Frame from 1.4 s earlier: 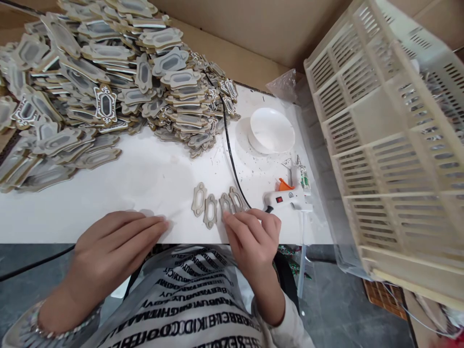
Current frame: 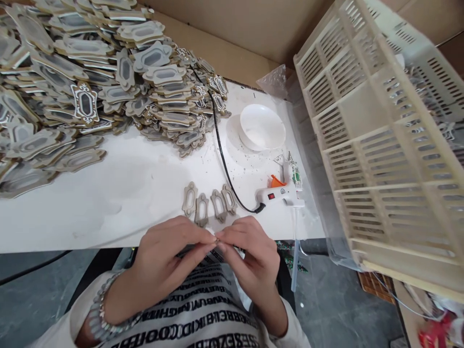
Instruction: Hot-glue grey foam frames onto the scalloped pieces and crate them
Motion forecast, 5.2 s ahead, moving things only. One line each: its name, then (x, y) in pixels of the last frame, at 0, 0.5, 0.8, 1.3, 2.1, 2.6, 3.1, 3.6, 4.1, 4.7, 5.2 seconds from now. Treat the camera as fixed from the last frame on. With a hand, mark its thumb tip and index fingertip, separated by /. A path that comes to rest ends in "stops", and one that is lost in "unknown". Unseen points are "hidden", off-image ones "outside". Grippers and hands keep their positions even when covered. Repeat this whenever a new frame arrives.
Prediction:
white hot glue gun with orange trigger: (286, 191) (286, 191) (286, 191) (286, 191) (286, 191) (286, 191) (298, 183) (369, 201) (431, 209) (331, 179) (275, 152)
grey scalloped frame piece: (190, 199) (190, 199) (190, 199) (190, 199) (190, 199) (190, 199) (190, 199) (190, 199) (190, 199) (190, 199) (230, 191)
left hand: (207, 238)/(213, 243) (227, 222)/(232, 209) (228, 224)/(235, 208) (227, 224)/(232, 211) (216, 213)/(222, 210) (248, 205)/(252, 190) (281, 194)/(290, 196) (319, 212)/(320, 221) (198, 212)/(180, 190) (187, 203)/(188, 185) (226, 202)/(220, 182)
right hand: (222, 240)/(215, 243) (240, 200)/(234, 198) (241, 200)/(232, 196) (239, 204)/(231, 200) (255, 216)/(237, 207) (269, 254)/(255, 246) (263, 281)/(258, 288) (335, 200)/(319, 176) (376, 205)/(367, 188) (289, 189)/(287, 184) (238, 176)/(241, 165)

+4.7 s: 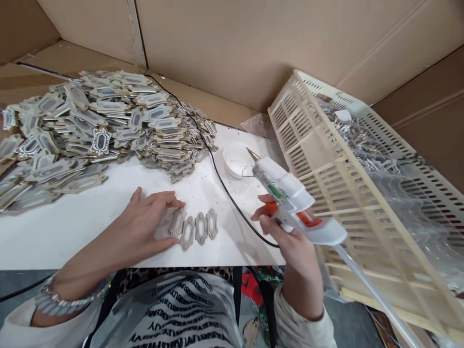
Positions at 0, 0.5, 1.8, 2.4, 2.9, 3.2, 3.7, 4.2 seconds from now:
white hot glue gun with orange trigger: (294, 205) (250, 182) (235, 213) (230, 217) (229, 215) (229, 215) (232, 215) (250, 209)
grey scalloped frame piece: (177, 221) (209, 214) (185, 173) (184, 175) (182, 177) (182, 176) (181, 177) (175, 176)
left hand: (174, 225)/(176, 208) (207, 223)/(201, 205) (190, 175)/(187, 157) (187, 177)/(185, 158) (188, 178)/(186, 159) (189, 177)/(187, 159) (187, 177)/(185, 161) (180, 173)/(170, 164)
right hand: (258, 213)/(257, 209) (216, 200)/(221, 191) (222, 216)/(220, 214) (219, 221)/(217, 220) (218, 220)/(215, 217) (218, 220)/(215, 217) (218, 218)/(219, 220) (223, 214)/(227, 215)

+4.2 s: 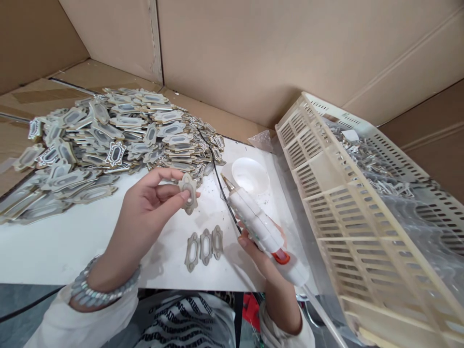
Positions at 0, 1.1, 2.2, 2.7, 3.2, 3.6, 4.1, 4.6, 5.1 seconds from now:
white hot glue gun with orange trigger: (260, 229) (233, 242) (253, 219) (251, 218) (252, 216) (251, 216) (253, 217) (255, 227) (233, 244)
grey scalloped frame piece: (193, 251) (193, 251) (193, 251) (193, 251) (193, 251) (193, 252) (187, 242) (194, 210) (190, 195)
right hand: (233, 233)/(236, 235) (226, 245)/(222, 250) (240, 223)/(237, 225) (239, 226)/(234, 223) (241, 224)/(236, 222) (240, 223)/(238, 225) (241, 223)/(241, 230) (239, 230)/(238, 234) (229, 244)/(223, 239)

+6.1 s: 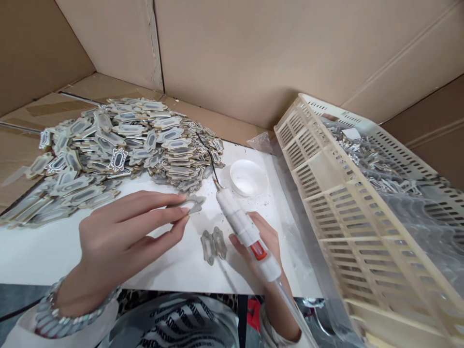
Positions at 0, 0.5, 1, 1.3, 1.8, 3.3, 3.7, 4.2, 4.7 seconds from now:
white hot glue gun with orange trigger: (244, 229) (260, 226) (253, 233) (244, 242) (232, 252) (226, 254) (226, 252) stops
grey scalloped frame piece: (188, 205) (225, 240) (231, 224) hidden hidden (180, 197) (180, 198) (179, 198) (176, 199)
left hand: (185, 214)/(187, 218) (219, 244)/(215, 232) (224, 230)/(212, 208) (233, 224)/(217, 204) (234, 222)/(224, 211) (176, 204)/(180, 205) (177, 207)/(183, 207) (175, 210)/(182, 209) (174, 211)/(183, 210)
right hand: (231, 233)/(231, 234) (229, 247)/(224, 228) (229, 231)/(231, 226) (230, 234)/(228, 229) (230, 239)/(221, 237) (224, 247)/(216, 249) stops

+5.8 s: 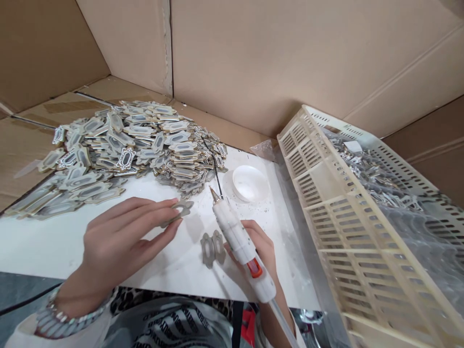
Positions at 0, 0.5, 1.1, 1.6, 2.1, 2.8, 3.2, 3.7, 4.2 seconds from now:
white hot glue gun with orange trigger: (240, 243) (294, 237) (296, 237) (294, 237) (289, 237) (238, 262) stops
grey scalloped frame piece: (207, 249) (207, 249) (207, 249) (210, 252) (201, 244) (197, 203) stops
right hand: (228, 242)/(225, 243) (257, 234)/(254, 232) (259, 235)/(253, 227) (258, 235)/(257, 231) (255, 237)/(251, 227) (229, 253)/(221, 250) (228, 252)/(222, 250) (229, 253)/(222, 256) (231, 252)/(222, 255)

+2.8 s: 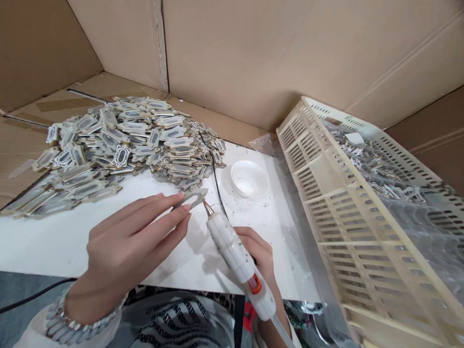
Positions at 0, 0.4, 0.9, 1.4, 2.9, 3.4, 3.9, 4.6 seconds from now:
white hot glue gun with orange trigger: (236, 257) (233, 254) (235, 254) (235, 255) (297, 249) (299, 253) (296, 249) (233, 272)
grey scalloped frame piece: (191, 199) (192, 201) (191, 201) (190, 201) (251, 264) (251, 275) (202, 229) (174, 221)
left hand: (181, 214)/(186, 214) (182, 216)/(189, 217) (179, 216)/(187, 216) (179, 216)/(184, 216) (245, 275)/(248, 263) (244, 255)/(254, 274) (215, 238)/(200, 215) (183, 218)/(169, 210)
right hand: (227, 248)/(219, 246) (226, 247)/(220, 246) (227, 248)/(220, 251) (229, 247)/(220, 250) (256, 278)/(251, 246) (256, 286)/(236, 246) (262, 263)/(239, 237) (227, 261)/(215, 260)

